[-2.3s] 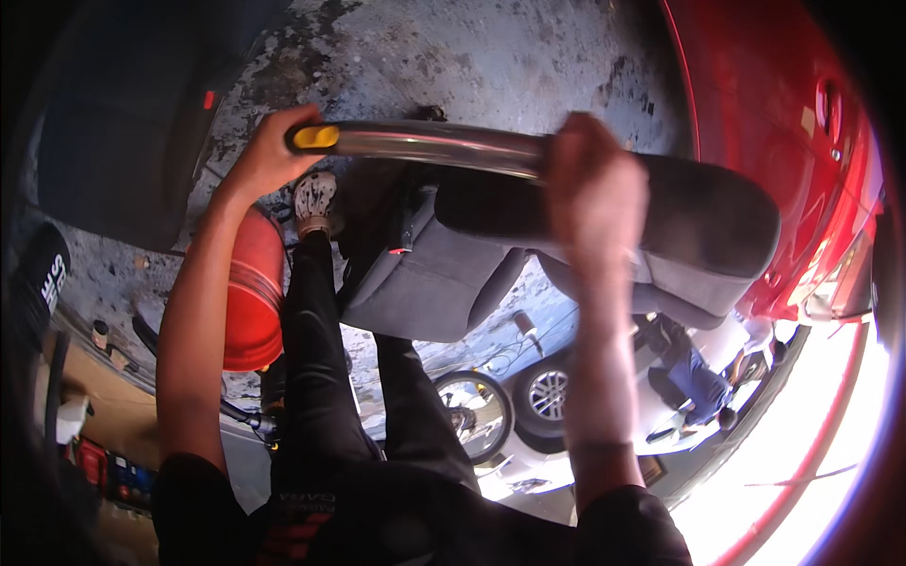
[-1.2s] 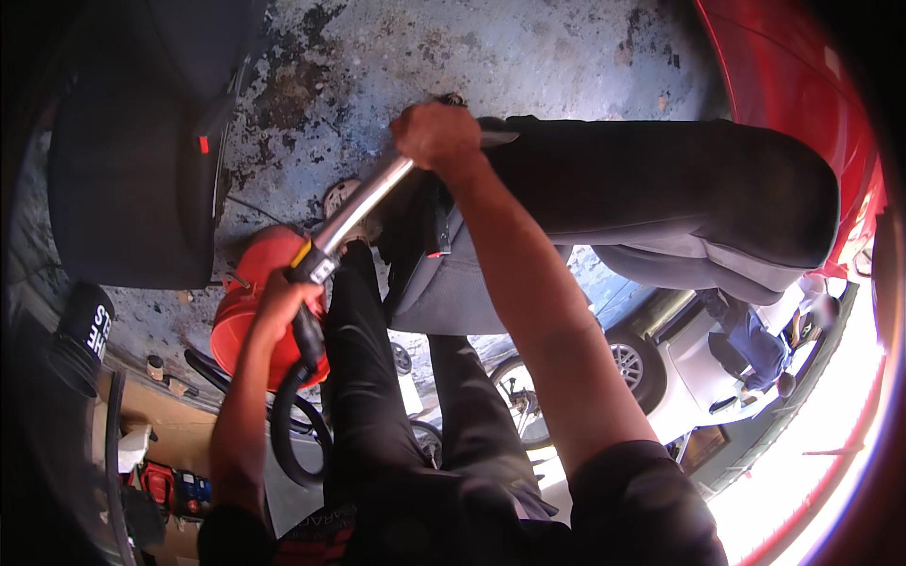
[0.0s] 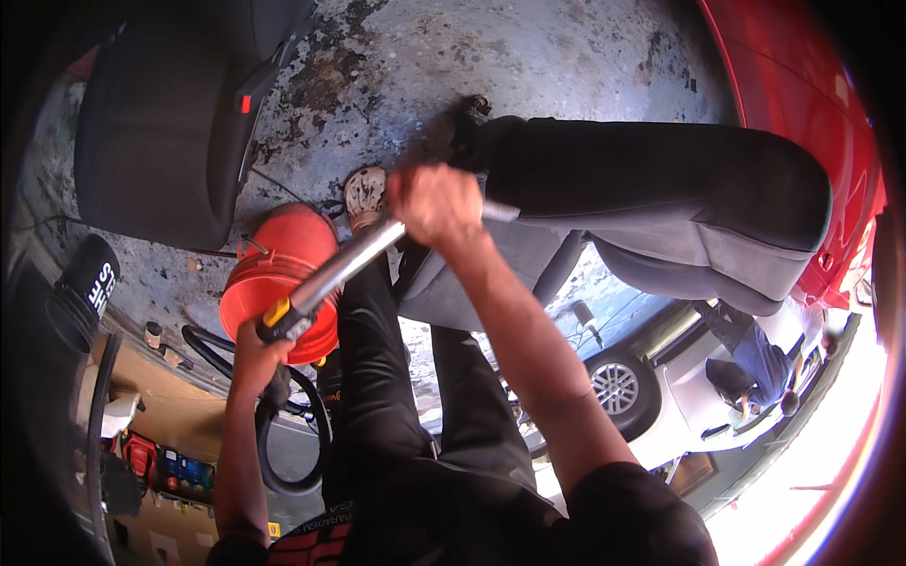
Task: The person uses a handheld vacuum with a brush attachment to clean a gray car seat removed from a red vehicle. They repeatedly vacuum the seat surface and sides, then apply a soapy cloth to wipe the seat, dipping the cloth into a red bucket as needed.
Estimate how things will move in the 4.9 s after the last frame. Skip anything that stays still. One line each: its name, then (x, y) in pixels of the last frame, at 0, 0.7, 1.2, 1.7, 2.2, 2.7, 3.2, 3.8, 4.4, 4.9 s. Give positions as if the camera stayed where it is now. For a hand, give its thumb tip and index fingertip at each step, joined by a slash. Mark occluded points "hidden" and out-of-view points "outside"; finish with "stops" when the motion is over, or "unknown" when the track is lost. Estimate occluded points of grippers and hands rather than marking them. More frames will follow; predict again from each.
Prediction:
metal vacuum wand with clear nozzle and hose: (361, 250) (380, 228) (376, 320) (418, 173) (386, 276) (425, 150) (407, 235) (479, 146) (415, 329) (570, 180)
left hand: (289, 344)/(287, 330) (327, 315)/(326, 311) (323, 394)/(315, 374) (356, 262)/(352, 261) (340, 367)/(335, 369) (350, 264)/(340, 264) (338, 342)/(331, 335) (379, 263)/(369, 261) (329, 425)/(323, 416) (420, 323)/(411, 315)
right hand: (393, 176)/(408, 194) (416, 146)/(426, 164) (402, 225)/(417, 236) (460, 74)/(469, 94) (415, 171)/(433, 197) (479, 29)/(490, 56) (453, 115)/(470, 149) (556, 16)/(558, 47) (487, 173)/(503, 213) (671, 15)/(674, 63)

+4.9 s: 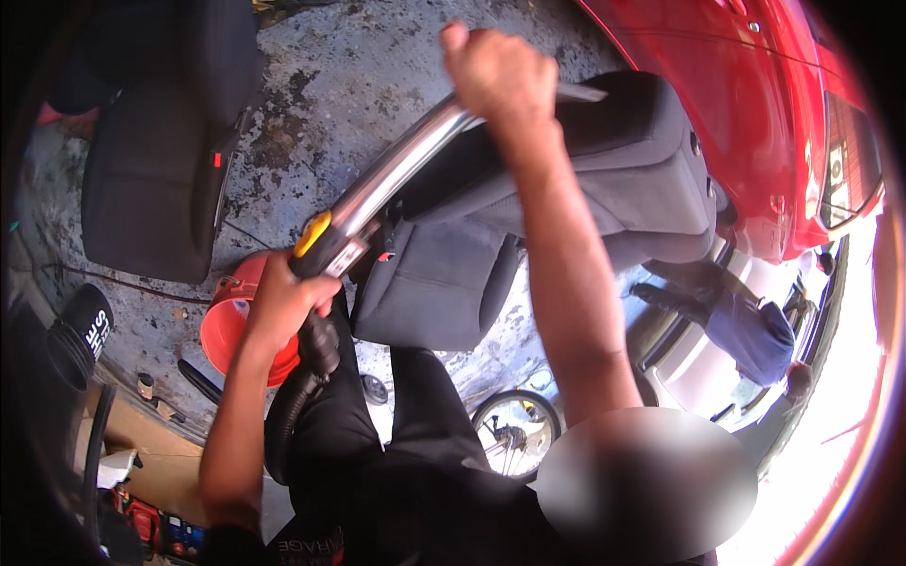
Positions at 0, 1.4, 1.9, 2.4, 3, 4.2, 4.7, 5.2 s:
metal vacuum wand with clear nozzle and hose: (406, 160) (458, 295) (642, 198) (628, 240) (676, 244) (652, 316) (668, 292) (599, 318)
left hand: (333, 287)/(327, 283) (429, 393)/(418, 397) (569, 312)/(553, 297) (536, 341)/(519, 334) (608, 334)/(591, 321) (571, 386)/(562, 383) (617, 361)/(598, 352) (536, 388)/(521, 386)
right hand: (451, 30)/(478, 60) (523, 300)/(566, 268) (660, 148)/(683, 135) (665, 229)/(679, 194) (700, 215)/(706, 195) (674, 315)/(689, 289) (688, 276)/(696, 257) (620, 338)/(644, 304)

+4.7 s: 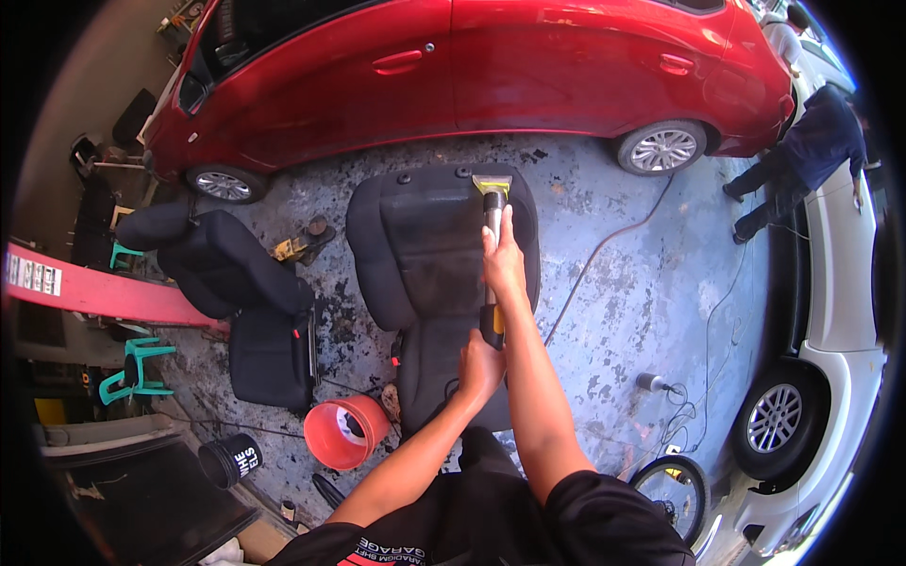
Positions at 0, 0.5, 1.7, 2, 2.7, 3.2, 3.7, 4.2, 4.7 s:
metal vacuum wand with clear nozzle and hose: (493, 255) (459, 312) (421, 277) (423, 285) (428, 309) (438, 329) (449, 260) (455, 272) (456, 330)
left hand: (509, 339)/(487, 340) (481, 401)/(460, 400) (445, 343)/(431, 346) (444, 351)/(430, 353) (446, 367)/(435, 365) (451, 395)/(444, 392) (464, 345)/(453, 343) (465, 338)/(454, 338) (466, 384)/(457, 380)
right hand: (486, 231)/(512, 210) (448, 311)/(473, 279) (405, 283)/(427, 254) (405, 292)/(427, 264) (408, 316)/(429, 292) (421, 339)/(441, 316) (432, 270)/(454, 242) (438, 285)/(463, 260) (440, 336)/(462, 315)

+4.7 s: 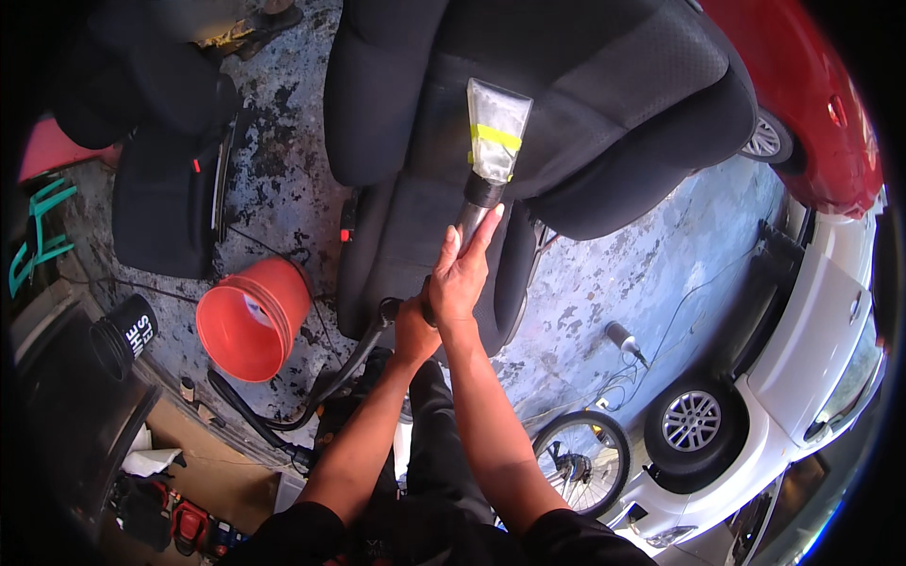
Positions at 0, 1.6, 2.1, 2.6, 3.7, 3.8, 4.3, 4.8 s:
metal vacuum wand with clear nozzle and hose: (471, 224) (515, 239) (620, 247) (634, 211) (547, 241) (550, 243) (608, 226) (500, 294)
left hand: (456, 310)/(441, 298) (475, 329)/(466, 321) (545, 330)/(534, 313) (570, 283)/(555, 273) (509, 306)/(491, 303) (510, 310)/(491, 308) (531, 300)/(514, 297) (465, 364)/(455, 351)
right hand: (448, 232)/(501, 207) (534, 157)/(560, 129) (665, 148)/(700, 121) (674, 114)/(703, 90) (570, 172)/(595, 146) (570, 172)/(596, 146) (641, 154)/(664, 128) (509, 230)/(530, 202)

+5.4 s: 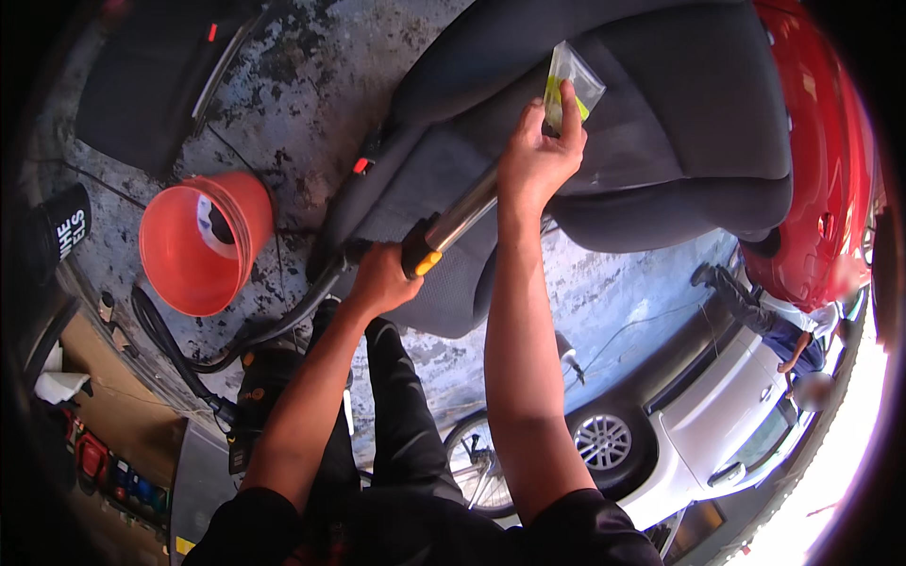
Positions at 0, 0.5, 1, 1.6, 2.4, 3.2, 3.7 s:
metal vacuum wand with clear nozzle and hose: (490, 188) (464, 202) (431, 220) (410, 249) (419, 224) (517, 237) (452, 256)
left hand: (421, 274)/(411, 262) (400, 285)/(393, 273) (375, 301)/(367, 293) (363, 321)/(353, 307) (361, 298)/(351, 287) (450, 301)/(441, 288) (415, 339)/(401, 335)
right hand: (536, 97)/(570, 79) (502, 126)/(531, 106) (461, 149)/(487, 131) (440, 181)/(464, 164) (450, 163)/(475, 145) (561, 172)/(586, 152) (470, 211)/(488, 189)

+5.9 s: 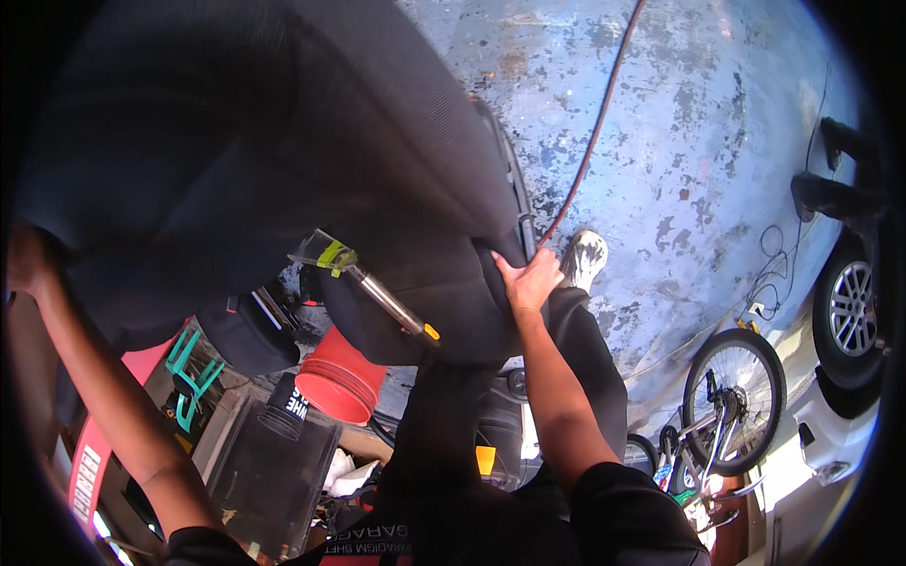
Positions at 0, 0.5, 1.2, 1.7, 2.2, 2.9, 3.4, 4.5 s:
metal vacuum wand with clear nozzle and hose: (371, 287) (371, 287) (371, 287) (364, 287) (356, 247) (426, 206) (447, 254) (436, 305)
gray car seat without headrest: (311, 184) (273, 157) (379, 171) (387, 151) stops
right hand: (494, 257)/(534, 251) (486, 256)/(523, 255) (497, 243)/(553, 216) (488, 270)/(531, 220) (401, 206)/(255, 180) (396, 186)/(364, 196) (435, 227)/(398, 233) (427, 281)/(406, 278)

